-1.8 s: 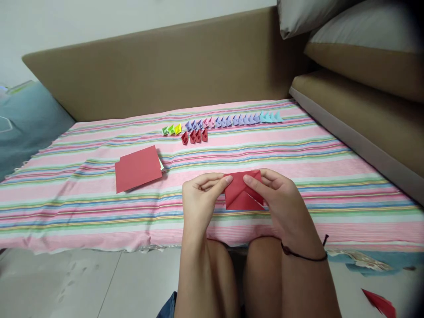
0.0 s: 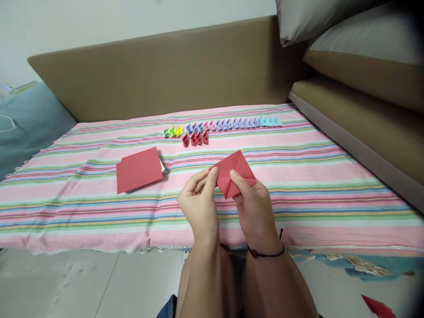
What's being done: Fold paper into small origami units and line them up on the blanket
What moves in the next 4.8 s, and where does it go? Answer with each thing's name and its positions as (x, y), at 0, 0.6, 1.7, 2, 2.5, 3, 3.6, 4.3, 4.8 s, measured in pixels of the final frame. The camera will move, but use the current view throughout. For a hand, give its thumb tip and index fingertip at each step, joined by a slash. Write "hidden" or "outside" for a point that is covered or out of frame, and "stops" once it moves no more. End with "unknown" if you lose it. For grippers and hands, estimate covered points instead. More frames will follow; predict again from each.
red paper being folded: (233, 173) (231, 172) (220, 169) (239, 166) (238, 184) (246, 188) (245, 187) (239, 183) (236, 186)
left hand: (218, 170)/(213, 169) (213, 169)/(209, 169) (203, 168)/(199, 169) (231, 179)/(219, 167) (239, 190)/(229, 175) (222, 187)/(212, 178) (244, 188)/(229, 174) (235, 180)/(223, 170) (229, 181)/(231, 175)
right hand: (231, 172)/(230, 176) (224, 179)/(221, 177) (218, 185)/(213, 174) (244, 170)/(236, 167) (241, 189)/(241, 192) (250, 191)/(250, 193) (245, 190)/(243, 193) (246, 185)/(243, 184) (245, 182)/(245, 167)

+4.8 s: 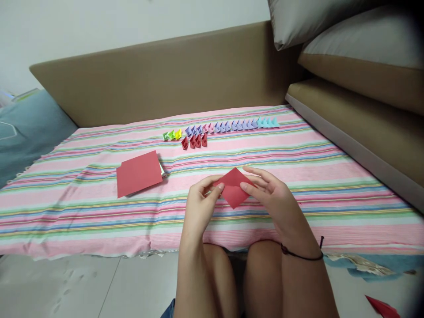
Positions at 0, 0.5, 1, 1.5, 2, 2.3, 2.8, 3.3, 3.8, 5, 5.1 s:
left hand: (227, 183)/(229, 177) (229, 181)/(225, 173) (227, 181)/(226, 177) (226, 182)/(226, 178) (231, 184)/(229, 174) (230, 184)/(229, 179) (238, 187)/(238, 180) (235, 185)/(238, 180) (239, 185)/(230, 163) (238, 181)/(236, 179) (237, 180)/(235, 180)
right hand: (243, 184)/(243, 169) (234, 194)/(236, 178) (249, 179)/(246, 172) (249, 182)/(244, 173) (247, 193)/(244, 171) (249, 194)/(243, 174) (251, 189)/(248, 185) (249, 189)/(249, 188) (247, 181)/(249, 185) (243, 184)/(249, 188) (243, 184)/(248, 187)

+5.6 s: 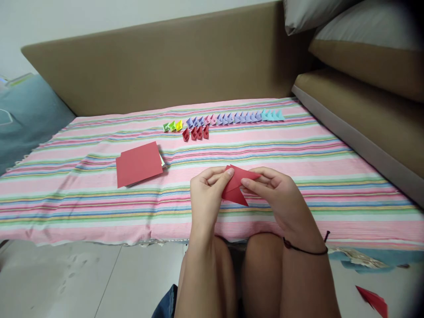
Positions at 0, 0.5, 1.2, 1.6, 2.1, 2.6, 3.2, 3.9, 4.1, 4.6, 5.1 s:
right hand: (243, 181)/(244, 176) (244, 175)/(247, 171) (245, 173)/(251, 167) (245, 174)/(250, 168) (244, 175)/(250, 165) (239, 177)/(246, 191) (236, 179)/(238, 185) (242, 173)/(245, 183) (246, 170)/(246, 181) (253, 165)/(251, 182) (241, 175)/(243, 176)

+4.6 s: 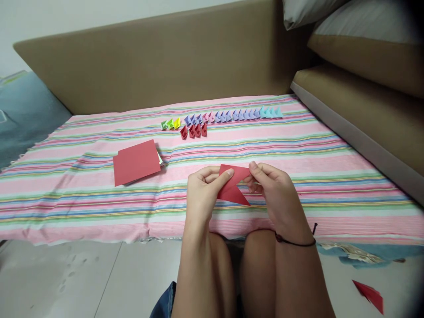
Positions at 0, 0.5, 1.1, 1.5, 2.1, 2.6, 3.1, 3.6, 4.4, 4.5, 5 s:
red paper being folded: (233, 183) (235, 176) (239, 185) (242, 192) (242, 185) (238, 174) (240, 171) (234, 172) (236, 175) (237, 175) (236, 180)
left hand: (234, 170)/(232, 172) (234, 171)/(225, 168) (234, 182)/(232, 172) (232, 189)/(235, 185) (239, 180)/(236, 174) (231, 168)/(224, 164) (228, 165)/(228, 169) (232, 178)/(236, 168) (241, 178)/(236, 156) (243, 176)/(236, 157) (240, 172)/(238, 171)
right hand: (250, 162)/(248, 179) (238, 172)/(241, 173) (237, 181)/(247, 158) (238, 190)/(244, 167) (239, 183)/(247, 160) (245, 172)/(243, 172) (253, 171)/(246, 169) (247, 182)/(243, 181) (244, 173)/(249, 171) (244, 173)/(251, 166) (240, 177)/(247, 168)

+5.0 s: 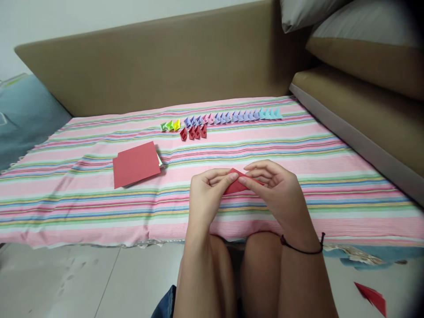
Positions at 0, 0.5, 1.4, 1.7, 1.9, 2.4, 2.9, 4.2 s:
red paper being folded: (236, 182) (237, 182) (237, 183) (238, 183) (237, 184) (236, 186) (227, 178) (230, 176)
left hand: (240, 174)/(237, 173) (237, 173)/(236, 171) (241, 174)/(239, 171) (241, 174)/(240, 172) (239, 175)/(239, 172) (237, 173)/(239, 176) (221, 165)/(223, 167) (229, 170)/(224, 167)
right hand: (240, 179)/(246, 170) (242, 176)/(246, 175) (243, 174)/(243, 174) (240, 173)/(241, 174) (240, 172)/(241, 174) (238, 174)/(244, 170) (230, 177)/(231, 186) (233, 174)/(236, 182)

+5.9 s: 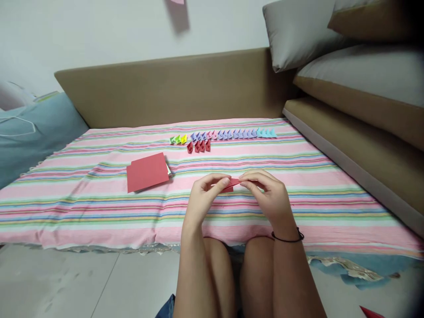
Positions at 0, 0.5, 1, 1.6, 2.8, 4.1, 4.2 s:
red paper being folded: (230, 185) (237, 187) (237, 194) (234, 195) (232, 180) (233, 183) (234, 184)
left hand: (230, 178)/(232, 178) (239, 189)/(240, 186) (237, 192)/(239, 194) (233, 193)/(235, 194) (238, 183)/(235, 184) (234, 186)/(235, 183) (235, 187)/(236, 182)
right hand: (244, 180)/(240, 183) (246, 181)/(243, 177) (240, 190)/(239, 191) (249, 190)/(249, 187) (249, 178)/(246, 177) (236, 183)/(236, 183) (237, 183)/(237, 183)

